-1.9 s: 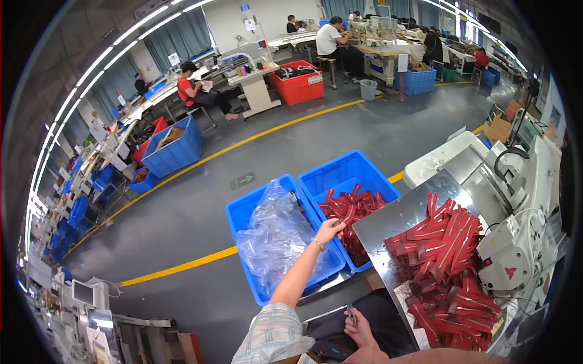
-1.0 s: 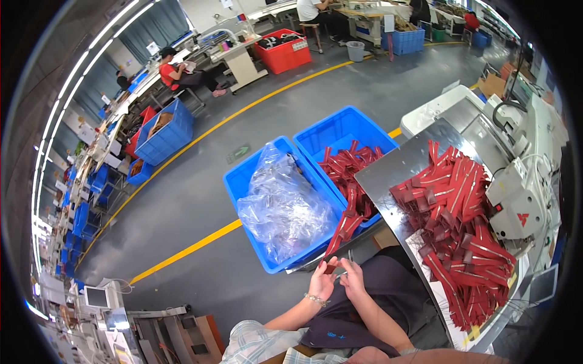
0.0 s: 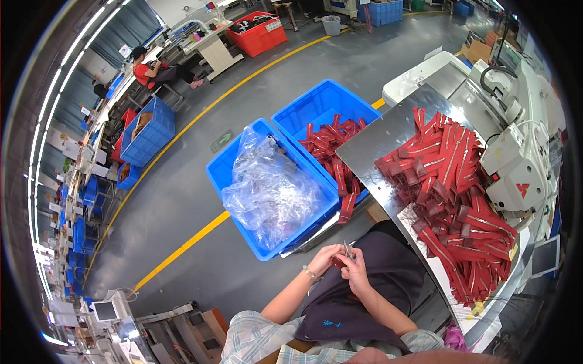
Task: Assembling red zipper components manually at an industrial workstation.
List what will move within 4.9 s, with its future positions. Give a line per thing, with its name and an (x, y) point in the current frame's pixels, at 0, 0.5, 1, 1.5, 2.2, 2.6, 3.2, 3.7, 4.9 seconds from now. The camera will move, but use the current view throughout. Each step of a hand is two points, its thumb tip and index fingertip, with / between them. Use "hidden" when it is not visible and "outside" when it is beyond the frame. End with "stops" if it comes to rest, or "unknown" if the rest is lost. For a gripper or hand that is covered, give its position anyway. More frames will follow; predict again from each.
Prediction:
metal thread snips: (349, 251) (353, 255) (338, 243) (334, 240) (350, 241) (369, 239) (371, 236) (366, 231) (365, 246)
bunch of red zippers: (337, 260) (328, 260) (324, 259) (324, 258) (324, 258) (355, 234) (355, 219) (344, 237) (351, 246)
left hand: (337, 243)/(350, 249) (329, 238)/(334, 244) (326, 242)/(328, 250) (328, 244)/(327, 250) (331, 233)/(328, 243) (345, 207)/(362, 215) (348, 210)/(351, 211) (345, 220)/(347, 215) (343, 233)/(356, 244)
right hand: (342, 256)/(347, 251) (356, 245)/(353, 252) (340, 239)/(343, 242) (333, 237)/(341, 239) (350, 237)/(353, 241) (374, 237)/(373, 241) (376, 233)/(374, 238) (370, 228)/(366, 232) (351, 243)/(355, 237)

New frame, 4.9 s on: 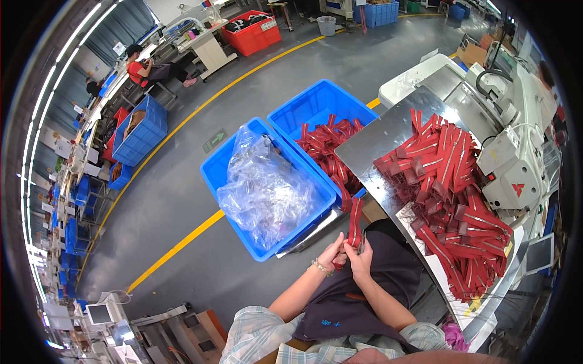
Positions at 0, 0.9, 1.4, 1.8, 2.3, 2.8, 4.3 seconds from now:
metal thread snips: (362, 246) (341, 230) (331, 221) (345, 224) (368, 232) (366, 234) hidden
bunch of red zippers: (348, 246) (321, 238) (322, 238) (319, 241) (341, 234) (333, 209) (336, 235)
left hand: (339, 233)/(352, 244) (321, 236)/(320, 234) (321, 239)/(321, 237) (324, 241)/(319, 240) (331, 218)/(339, 225) (338, 199)/(337, 204) (333, 219)/(339, 221)
right hand: (348, 243)/(352, 236) (345, 223)/(339, 230) (333, 218)/(331, 226) (347, 222)/(345, 229) (372, 227)/(367, 234) (370, 230)/(365, 236) unknown

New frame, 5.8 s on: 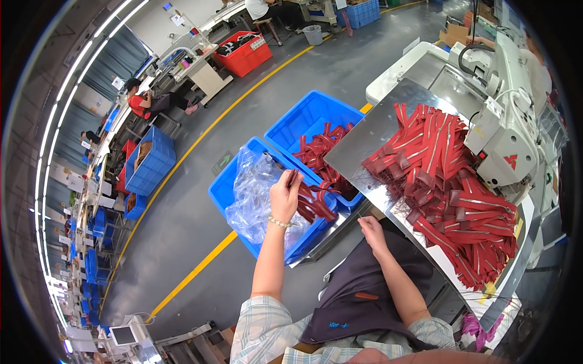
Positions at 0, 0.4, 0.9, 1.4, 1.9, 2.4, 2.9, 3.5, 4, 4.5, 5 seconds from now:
metal thread snips: (359, 218) (330, 231) (313, 231) (303, 222) (292, 219) (317, 228) (380, 227) (429, 241) (419, 255) (394, 255) (386, 257)
bunch of red zippers: (311, 201) (291, 214) (290, 222) (287, 231) (305, 248) (302, 233) (289, 182) (444, 176) (430, 170) hidden hidden
left hand: (299, 176)/(298, 176) (281, 190)/(285, 194) (288, 205)/(294, 197) (285, 212)/(287, 206) (305, 231)/(306, 219) (299, 226)/(300, 221) (292, 153)/(287, 154) (438, 192)/(446, 189) (371, 174)/(390, 152) (323, 202)/(323, 208) (324, 187)/(316, 179)
right hand: (362, 219)/(360, 221) (334, 224)/(322, 228) (315, 219)/(300, 222) (308, 214)/(293, 218) (300, 224)/(293, 223) (320, 220)/(321, 224) (385, 219)/(380, 219) (436, 235)/(430, 234) (425, 254)/(423, 252) (399, 252)/(398, 250) (390, 254)/(389, 252)

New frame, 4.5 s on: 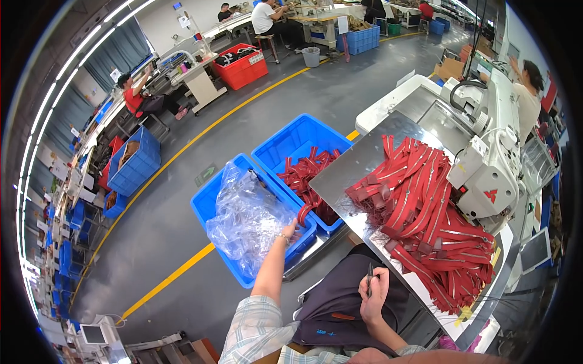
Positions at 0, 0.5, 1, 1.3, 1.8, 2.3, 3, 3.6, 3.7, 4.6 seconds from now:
metal thread snips: (370, 279) (362, 282) (353, 279) (345, 279) (352, 274) (335, 277) (317, 240) (312, 236) (312, 236) (332, 254)
red zipper: (303, 213) (297, 206) (274, 242) (283, 264) (284, 255) (279, 259) (278, 257) (277, 257) (277, 257) (429, 129)
left hand: (301, 224)/(299, 230) (303, 209)/(295, 201) (282, 247)/(260, 239) (286, 268)/(275, 262) (316, 253)/(305, 245) (311, 230)/(308, 231) (306, 236)/(307, 239) (306, 240)/(304, 242) (306, 239)/(303, 242) (399, 179)/(402, 177)
right hand: (375, 277)/(374, 275) (365, 279)/(365, 277) (356, 276)/(357, 272) (347, 276)/(347, 273) (354, 274)/(354, 271) (337, 273)/(330, 274) (319, 236)/(316, 242) (312, 232)/(311, 238) (312, 232)/(311, 238) (331, 248)/(329, 253)

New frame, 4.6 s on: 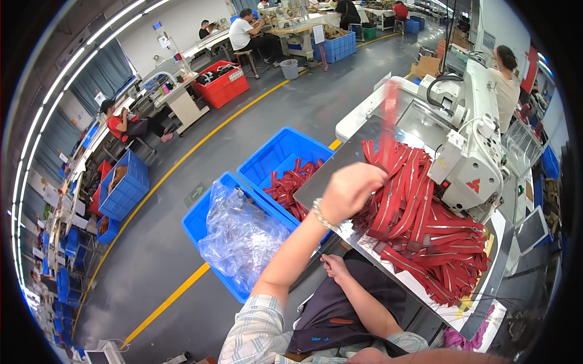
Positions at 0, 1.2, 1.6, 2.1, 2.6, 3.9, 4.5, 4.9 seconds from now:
metal thread snips: (325, 261) (337, 272) (347, 273) (339, 274) (332, 279) (335, 271) (325, 256) (306, 224)
red zipper: hidden hidden hidden (284, 169) (273, 217) (306, 260) (301, 256) (262, 197)
chain of linked red zippers: hidden hidden hidden hidden (286, 202) (291, 235) (291, 226) (286, 228)
left hand: (378, 181)/(380, 179) (306, 201)/(305, 198) (315, 205)/(312, 207) (283, 165)/(285, 168) (267, 215)/(270, 213) (295, 275)/(305, 268) (297, 246)/(299, 239) (263, 194)/(257, 194)
right hand: (324, 255)/(322, 261) (338, 267)/(331, 274) (349, 267)/(342, 274) (341, 268)/(334, 274) (333, 272)/(325, 278) (322, 275)/(323, 272) (318, 263)/(321, 262) (298, 232)/(300, 226)

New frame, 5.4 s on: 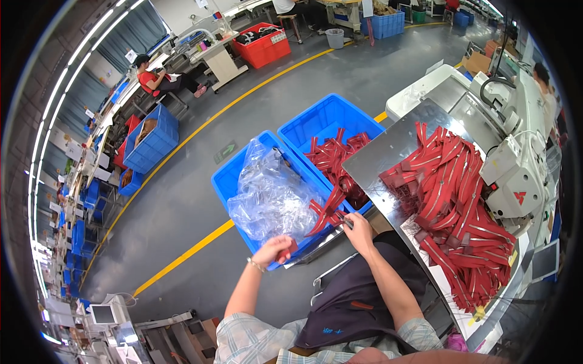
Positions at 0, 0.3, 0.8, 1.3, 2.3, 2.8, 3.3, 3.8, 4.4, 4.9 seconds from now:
metal thread snips: (346, 221) (354, 228) (344, 200) (345, 236) (316, 255) (316, 253) (314, 255) (321, 256) (349, 263) (355, 262)
red zipper: (288, 250) (293, 261) (323, 256) (314, 264) (314, 265) (311, 263) (314, 263) (306, 277) (412, 88) hidden
left hand: (290, 242)/(293, 245) (313, 257)/(322, 260) (317, 239)/(320, 234) (320, 256)/(317, 245) (313, 259)/(316, 267) (312, 258)/(315, 265) (314, 261)/(316, 266) (308, 267)/(308, 273) (440, 158)/(454, 157) (384, 162)/(390, 155)
right hand: (345, 225)/(347, 219) (354, 230)/(354, 225) (341, 201)/(343, 199) (346, 235)/(344, 238) (319, 252)/(319, 260) (319, 250)/(322, 259) (314, 252)/(317, 260) (324, 253)/(326, 262) (351, 260)/(348, 269) (357, 258)/(353, 268)

